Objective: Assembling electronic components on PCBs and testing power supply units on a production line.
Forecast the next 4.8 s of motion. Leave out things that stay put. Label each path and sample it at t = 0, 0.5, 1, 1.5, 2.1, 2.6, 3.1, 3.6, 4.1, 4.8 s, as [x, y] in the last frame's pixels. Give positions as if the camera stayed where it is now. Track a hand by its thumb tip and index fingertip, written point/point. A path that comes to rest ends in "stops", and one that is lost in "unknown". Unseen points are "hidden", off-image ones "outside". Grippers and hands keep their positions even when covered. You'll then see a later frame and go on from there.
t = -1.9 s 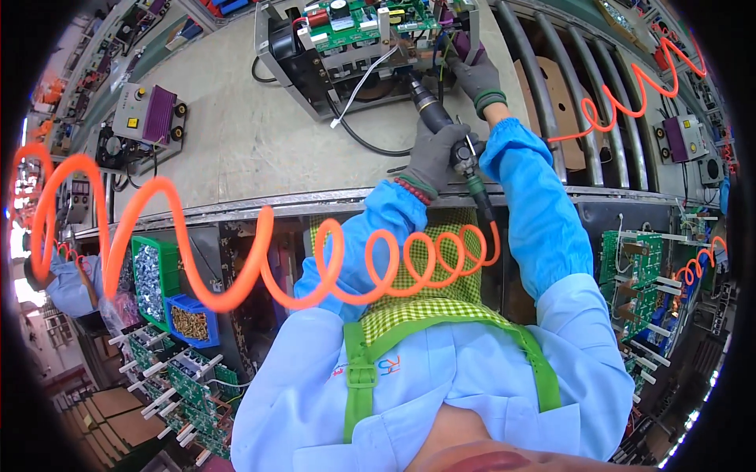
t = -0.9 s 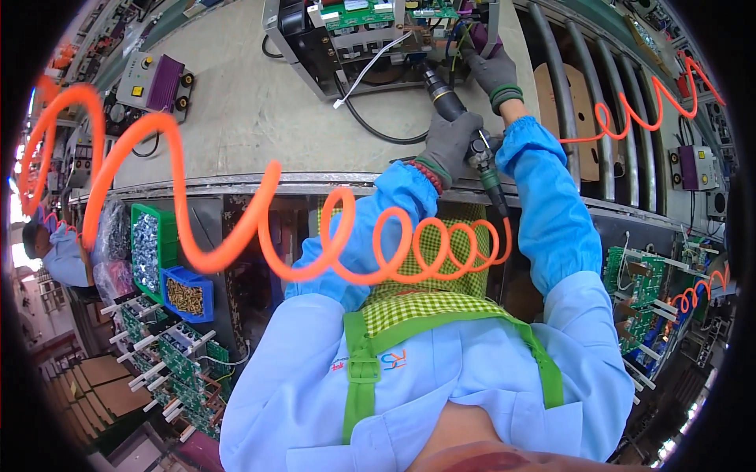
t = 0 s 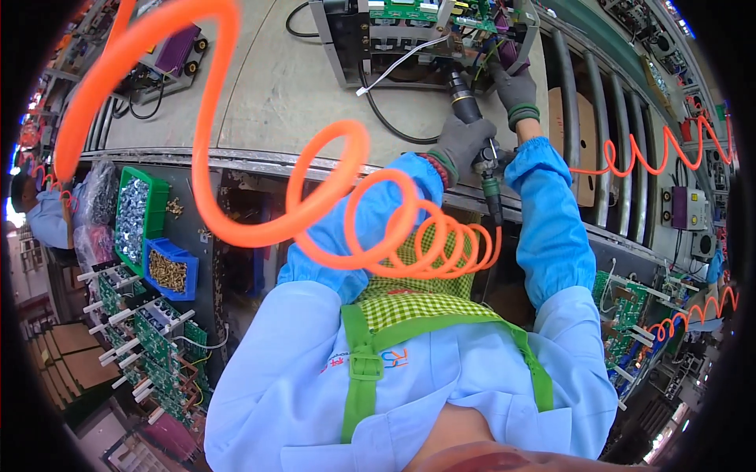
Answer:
open power supply unit with green PCB and purple front panel: [423, 33] [423, 33] [419, 24] [440, 18] [416, 49] [368, 47] [420, 46] [427, 55] stops
black pneumatic angle wrench: [471, 122] [472, 118] [288, 132] [307, 3] [172, 85] [283, 181] [293, 116] [290, 130] [385, 159] [394, 143]
left hand: [492, 127]/[485, 128] [493, 125]/[490, 126] [312, 121]/[308, 116] [334, 5]/[329, 1] [176, 79]/[192, 52] [294, 181]/[275, 143] [312, 108]/[299, 90] [317, 131]/[298, 101] [346, 169]/[345, 137] [386, 102]/[356, 59]
right hand: [489, 60]/[504, 52] [489, 60]/[505, 48] [529, 32]/[515, 32] [518, 49]/[491, 51] [354, 150]/[386, 128] [457, 35]/[476, 21] [501, 75]/[503, 76] [428, 161]/[449, 121] [364, 185]/[384, 158] [372, 147]/[387, 141]

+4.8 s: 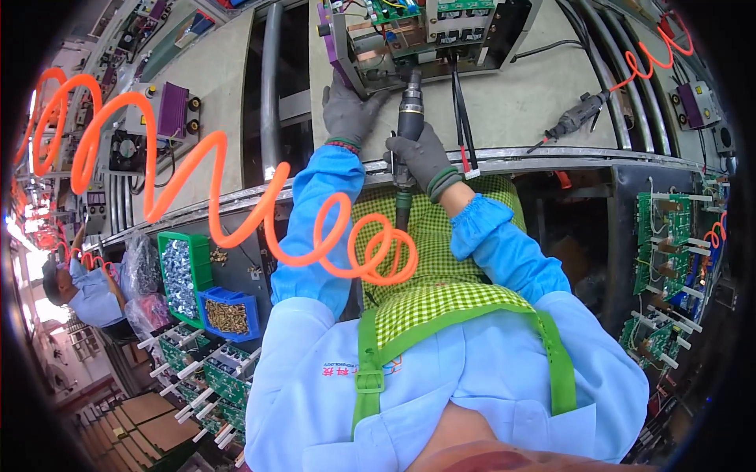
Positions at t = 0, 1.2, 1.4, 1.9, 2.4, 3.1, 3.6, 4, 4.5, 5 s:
black pneumatic angle wrench: [409, 132] [404, 128] [401, 128] [404, 124] [391, 135] [394, 123] [392, 128] [392, 130] [411, 150] [142, 234]
left hand: [388, 98]/[345, 68] [389, 95]/[349, 64] [386, 94]/[349, 68] [376, 93]/[339, 73] [381, 98]/[339, 67] [378, 92]/[339, 69] [376, 93]/[331, 69] [379, 98]/[326, 70] [377, 128]/[377, 86] [155, 242]/[143, 230]
right hand: [390, 142]/[402, 133] [387, 137]/[398, 134] [385, 137]/[397, 128] [392, 140]/[400, 134] [378, 140]/[391, 131] [379, 138]/[394, 130] [378, 138]/[391, 130] [378, 134]/[387, 130] [425, 168]/[416, 163] [597, 68]/[597, 45]

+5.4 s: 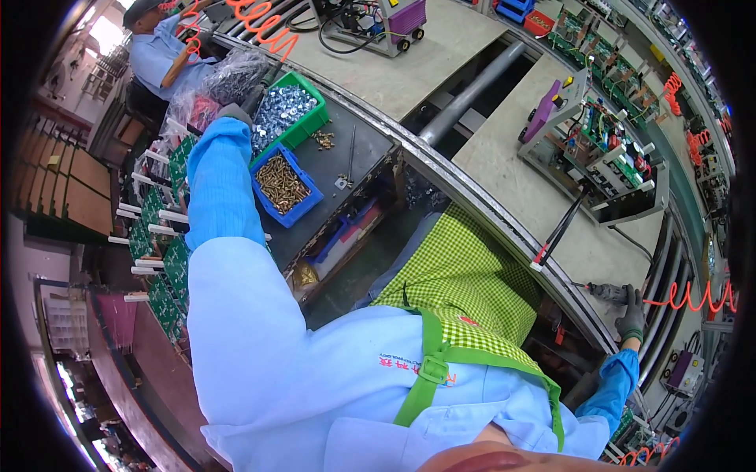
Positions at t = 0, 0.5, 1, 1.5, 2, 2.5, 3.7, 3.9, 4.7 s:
gray pneumatic screwdriver with red-banded bit: [612, 294] [628, 301] [651, 333] [538, 288] [542, 313] [540, 288] [556, 271] [556, 267] [542, 281]
left hand: [246, 119]/[235, 112] [266, 176]/[264, 170] [267, 146]/[262, 139] [574, 159]/[572, 175] [594, 227]/[585, 234] [588, 213]/[579, 222] [571, 215]/[567, 205] [568, 217]/[565, 206] [312, 155]/[304, 141]
right hand: [621, 321]/[629, 286] [647, 313]/[647, 293] [666, 298]/[674, 280] [530, 335]/[526, 323] [536, 339]/[533, 335] [534, 307]/[532, 303] [561, 280]/[545, 282] [559, 278]/[543, 279] [536, 313]/[527, 301]

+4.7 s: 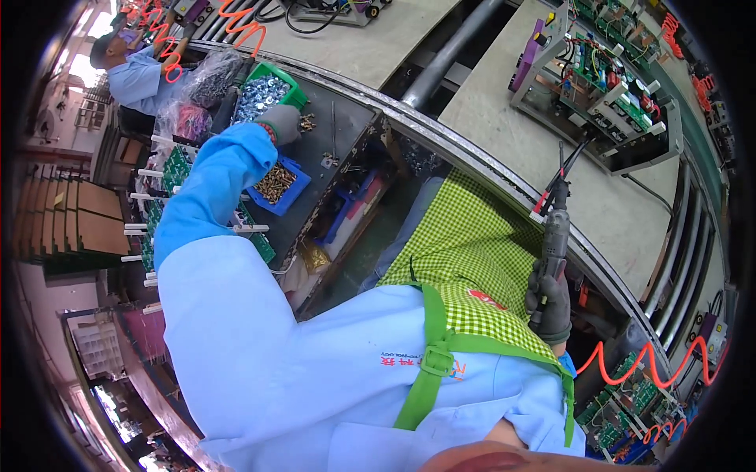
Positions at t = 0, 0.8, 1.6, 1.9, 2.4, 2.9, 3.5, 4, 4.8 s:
gray pneumatic screwdriver with red-banded bit: [554, 242] [525, 229] [526, 248] [529, 249] [551, 248] [558, 251] [551, 245] [545, 230] [527, 205]
left hand: [299, 140]/[289, 127] [477, 100]/[478, 103] [535, 138]/[530, 154] [535, 144]/[532, 162] [531, 97]/[525, 85] [539, 96]/[534, 93] [543, 108]/[546, 103] [528, 120]/[536, 121] [522, 106]/[526, 107]
right hand: [548, 279]/[540, 265] [520, 286]/[514, 264] [514, 287]/[515, 280] [515, 288]/[514, 281] [538, 280]/[533, 273] [546, 279]/[538, 268] [540, 277]/[532, 267] [534, 264]/[526, 254] [515, 226]/[508, 225]

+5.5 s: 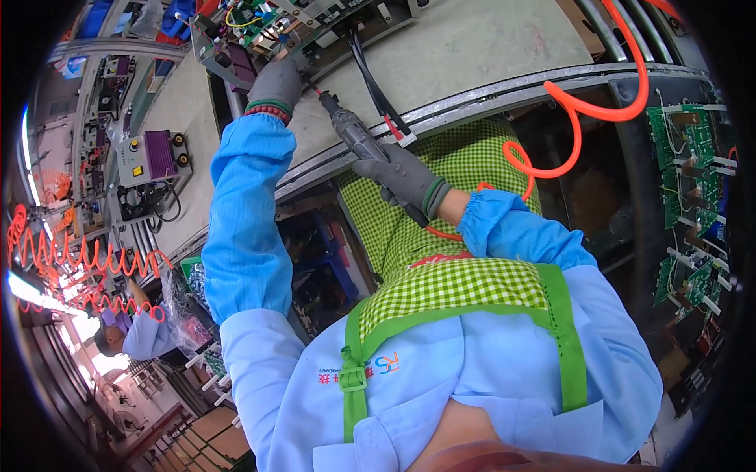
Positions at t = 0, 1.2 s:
gray pneumatic screwdriver with red-banded bit: [360, 142] [343, 150]
right hand: [355, 168]/[367, 165] [336, 182]/[348, 167]

